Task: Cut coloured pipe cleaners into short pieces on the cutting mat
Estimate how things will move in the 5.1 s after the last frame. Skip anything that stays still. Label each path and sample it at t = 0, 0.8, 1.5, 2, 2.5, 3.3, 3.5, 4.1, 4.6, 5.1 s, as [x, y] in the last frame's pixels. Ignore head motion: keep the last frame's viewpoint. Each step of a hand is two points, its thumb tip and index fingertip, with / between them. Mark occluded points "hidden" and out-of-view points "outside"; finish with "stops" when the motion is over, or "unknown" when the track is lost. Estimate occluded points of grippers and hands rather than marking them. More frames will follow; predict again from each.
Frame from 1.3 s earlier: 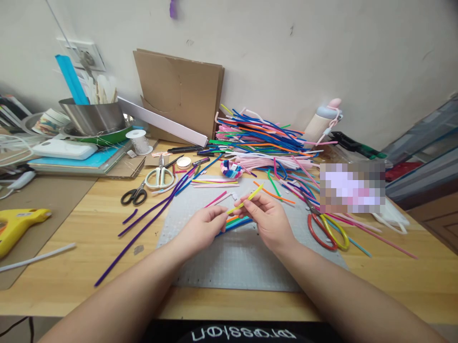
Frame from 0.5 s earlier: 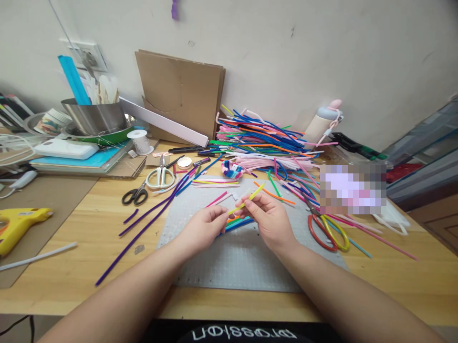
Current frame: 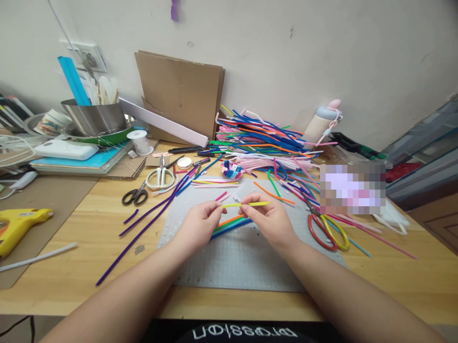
yellow pipe cleaner piece: [245, 205] [240, 225] [235, 223] [234, 222] [229, 217] [234, 214] [229, 210] [241, 227] [231, 215] [243, 241]
translucent glue stick: hidden [241, 236] [226, 236] [231, 233] [226, 218] [232, 214] [226, 212] [240, 228] [227, 218] [240, 241]
left hand: [223, 209]/[226, 217] [233, 235]/[231, 246] [227, 224]/[223, 229] [228, 223]/[226, 234] [225, 217]/[222, 229] [233, 217]/[239, 223] [226, 213]/[228, 222] [236, 230]/[240, 240] [227, 219]/[223, 233] [235, 243]/[238, 250]
right hand: [243, 205]/[243, 204] [247, 210]/[241, 215] [246, 216]/[241, 216] [245, 230]/[244, 225] [244, 225]/[237, 227] [243, 217]/[242, 221] [241, 221]/[240, 224] [244, 223]/[243, 225] [241, 218]/[239, 222] [244, 238]/[245, 239]

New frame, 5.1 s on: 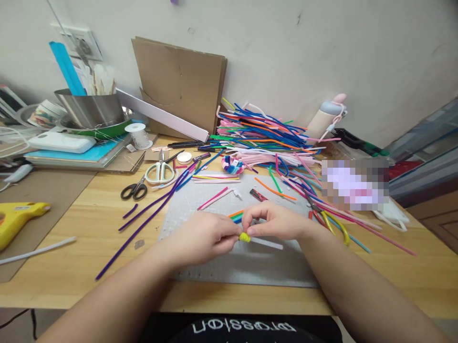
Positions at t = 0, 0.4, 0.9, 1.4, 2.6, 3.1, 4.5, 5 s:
yellow pipe cleaner piece: [245, 237] [241, 211] [240, 210] [245, 217] [266, 179] [245, 182] stops
translucent glue stick: [242, 236] [238, 213] [235, 217] [241, 221] [208, 204] [202, 198] [230, 215] [230, 217]
light pink pipe cleaner piece: [218, 198] [218, 198] [218, 198] [218, 198] [218, 198] [218, 198] [252, 198] [252, 197]
left hand: [237, 239]/[239, 246] [240, 215]/[245, 226] [237, 215]/[242, 224] [244, 222]/[248, 232] [217, 204]/[219, 212] [210, 205]/[205, 204] [236, 213]/[242, 219] [237, 216]/[243, 222]
right hand: [246, 234]/[247, 235] [248, 207]/[247, 212] [250, 213]/[249, 211] [249, 216]/[248, 218] [263, 180]/[261, 179] [251, 189]/[249, 179] [248, 198]/[246, 198] [247, 198]/[245, 198]

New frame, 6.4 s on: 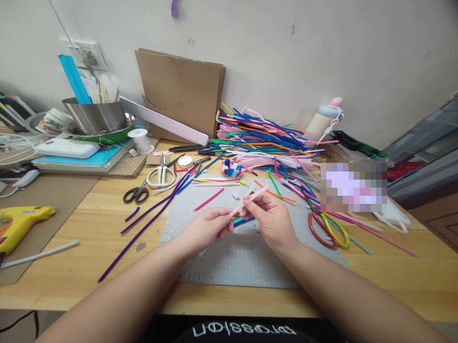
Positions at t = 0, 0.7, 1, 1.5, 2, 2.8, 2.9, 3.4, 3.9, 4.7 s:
translucent glue stick: [231, 217] [231, 218] [227, 214] [251, 244] [226, 206] [220, 202] [219, 202] [237, 229] [232, 206] [237, 208]
light pink pipe cleaner piece: [250, 199] [249, 199] [247, 205] [246, 233] [232, 205] [228, 209] [229, 209] [243, 224] [232, 209] [235, 209]
left hand: [236, 219]/[239, 228] [237, 220]/[235, 231] [229, 215]/[231, 225] [239, 246]/[247, 254] [228, 208]/[233, 215] [228, 205]/[226, 203] [228, 205]/[225, 204] [232, 234]/[236, 235] [231, 209]/[232, 206] [237, 212]/[235, 214]
right hand: [245, 200]/[244, 202] [244, 200]/[244, 203] [242, 208]/[241, 208] [249, 222]/[250, 223] [244, 213]/[241, 217] [239, 220]/[236, 224] [240, 220]/[237, 224] [246, 214]/[245, 218] [240, 217]/[237, 219] [240, 213]/[240, 219]

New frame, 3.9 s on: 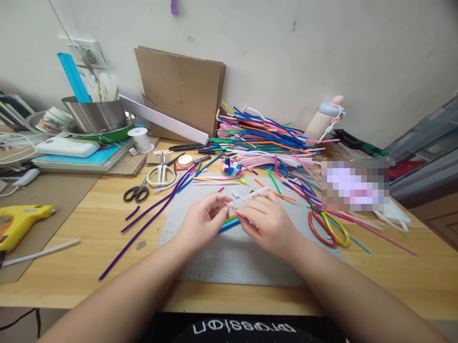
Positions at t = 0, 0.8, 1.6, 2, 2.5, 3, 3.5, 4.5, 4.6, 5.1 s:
translucent glue stick: [232, 205] [237, 207] [255, 222] [230, 208] [240, 215] [241, 218] [240, 213] [202, 191] [200, 200] [206, 195]
light pink pipe cleaner piece: [232, 208] [235, 208] [242, 223] [232, 206] [239, 215] [240, 218] [239, 214] [250, 191] [249, 195] [247, 193]
left hand: [231, 207]/[232, 204] [238, 210]/[236, 212] [240, 225]/[241, 226] [236, 207]/[234, 212] [239, 222]/[244, 222] [241, 223]/[242, 226] [242, 217]/[239, 219] [206, 200]/[205, 197] [205, 202]/[202, 200] [215, 201]/[208, 209]
right hand: [240, 216]/[237, 218] [240, 212]/[240, 217] [245, 221]/[246, 224] [239, 213]/[235, 212] [244, 217]/[243, 218] [242, 219]/[241, 219] [240, 215]/[241, 213] [251, 188]/[253, 186] [248, 193]/[248, 191] [250, 190]/[245, 190]

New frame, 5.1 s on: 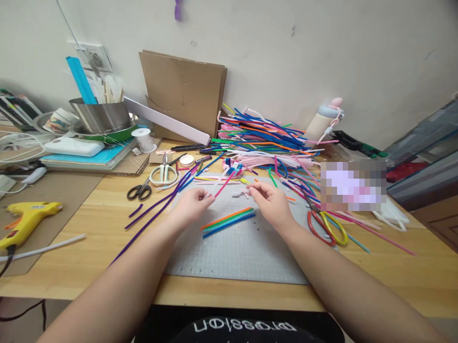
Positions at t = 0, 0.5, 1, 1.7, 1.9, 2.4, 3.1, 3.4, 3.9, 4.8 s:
translucent glue stick: [208, 193] [222, 210] [225, 210] [224, 215] [224, 216] [224, 216] [226, 215] [225, 215] [225, 215] [246, 242]
magenta pipe cleaner piece: [224, 185] [247, 185] [234, 204] [235, 205] [236, 205] [235, 209] [236, 205] [236, 205] [236, 206] [243, 235]
left hand: [216, 199]/[209, 207] [233, 211]/[235, 207] [230, 206]/[235, 214] [232, 210]/[227, 223] [233, 213]/[226, 225] [233, 213]/[228, 225] [236, 212]/[229, 224] [234, 209]/[231, 221] [234, 215]/[229, 223] [235, 247]/[230, 257]
right hand: [249, 189]/[245, 189] [247, 196]/[240, 196] [248, 201]/[238, 203] [247, 200]/[239, 205] [246, 200]/[239, 205] [247, 200]/[240, 206] [247, 200]/[239, 204] [247, 200]/[239, 203] [247, 200]/[238, 204] [248, 224]/[244, 233]

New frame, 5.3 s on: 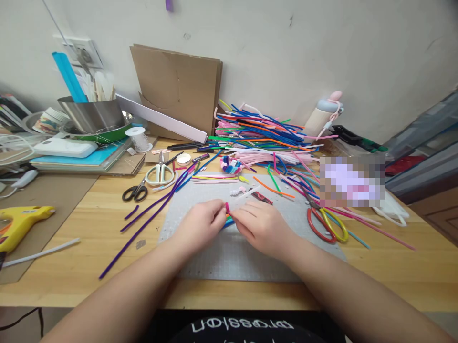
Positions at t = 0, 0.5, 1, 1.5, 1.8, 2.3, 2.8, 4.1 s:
translucent glue stick: [227, 208] [248, 233] [227, 214] [244, 218] [230, 209] [251, 244] [238, 209] [238, 212]
magenta pipe cleaner piece: [228, 209] [240, 232] [230, 212] [238, 220] [231, 208] [246, 243] [237, 208] [238, 211]
left hand: [227, 211]/[223, 222] [233, 236]/[235, 247] [228, 214]/[226, 225] [236, 226]/[239, 238] [232, 211]/[237, 222] [236, 246]/[237, 257] [237, 212]/[237, 221] [240, 216]/[241, 226]
right hand: [237, 219]/[233, 221] [242, 227]/[240, 229] [240, 218]/[240, 224] [242, 221]/[240, 227] [239, 216]/[241, 223] [247, 237]/[248, 242] [244, 210]/[239, 216] [239, 208]/[244, 219]

